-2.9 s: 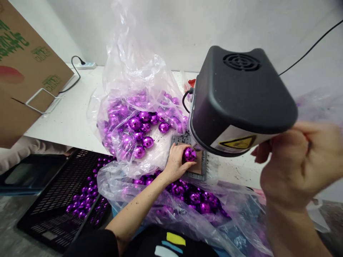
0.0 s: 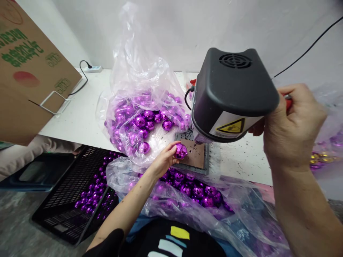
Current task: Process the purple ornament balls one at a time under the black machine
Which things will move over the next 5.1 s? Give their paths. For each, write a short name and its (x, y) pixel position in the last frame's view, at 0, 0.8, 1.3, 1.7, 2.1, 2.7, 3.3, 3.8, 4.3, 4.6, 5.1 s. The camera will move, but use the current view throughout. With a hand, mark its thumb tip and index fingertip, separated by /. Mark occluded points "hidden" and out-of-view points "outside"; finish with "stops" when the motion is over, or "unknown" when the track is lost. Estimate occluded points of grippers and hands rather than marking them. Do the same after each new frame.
purple ornament ball: (181, 151) (193, 150) (193, 150) (193, 150) (193, 149) (193, 149) (193, 150) (191, 149) hidden hidden hidden
purple ornament ball: (167, 125) (167, 125) (167, 125) (167, 125) (167, 125) (167, 125) (167, 125) (167, 125) (167, 125) (168, 124) (179, 147)
red machine lever handle: (286, 102) (286, 102) (289, 109) (269, 153) (252, 169) (246, 169) (228, 165) (244, 151) (269, 128) (291, 107) (290, 102)
left hand: (178, 146)/(181, 143) (197, 154)/(193, 143) (198, 154)/(194, 144) (198, 155)/(196, 144) (199, 156)/(195, 144) (199, 156)/(195, 143) (199, 155)/(196, 143) (197, 154)/(193, 143) (182, 160)/(183, 148) (171, 123)/(166, 123) (179, 145)/(180, 138)
right hand: (267, 90)/(260, 99) (268, 92)/(259, 99) (264, 103)/(261, 107) (246, 144)/(249, 142) (232, 159)/(233, 159) (231, 161)/(229, 157) (221, 157)/(219, 157) (272, 110)/(262, 118) unknown

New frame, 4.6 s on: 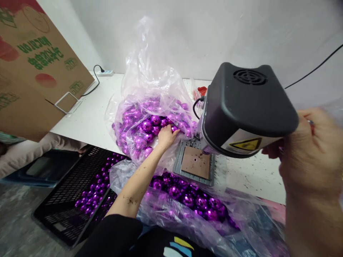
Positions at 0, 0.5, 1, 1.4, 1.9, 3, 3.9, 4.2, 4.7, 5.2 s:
purple ornament ball: (174, 130) (185, 155) (195, 157) (198, 159) stops
red machine lever handle: (310, 126) (308, 122) (306, 121) (305, 121) (309, 132) (273, 183) (256, 186) (255, 185) (254, 186) (251, 185)
left hand: (177, 129)/(172, 129) (185, 154)/(186, 146) (199, 163)/(197, 151) (203, 163)/(201, 151) (204, 165)/(205, 154) (203, 164)/(203, 154) stops
right hand: (280, 112)/(273, 123) (288, 107)/(276, 122) (286, 107)/(277, 121) (288, 106)/(276, 121) (288, 119)/(279, 125) (249, 171)/(252, 167) (243, 176)/(238, 172) (242, 174)/(238, 171) (237, 177)/(237, 172) (236, 176)/(234, 171)

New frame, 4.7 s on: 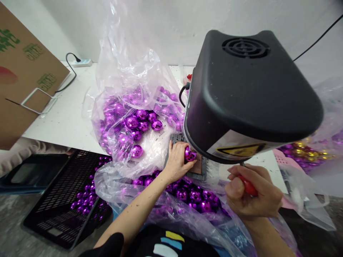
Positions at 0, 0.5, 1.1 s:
red machine lever handle: (247, 186) (243, 184) (229, 174)
right hand: (228, 176)/(228, 170) (227, 175)/(225, 169) (218, 167)/(217, 163)

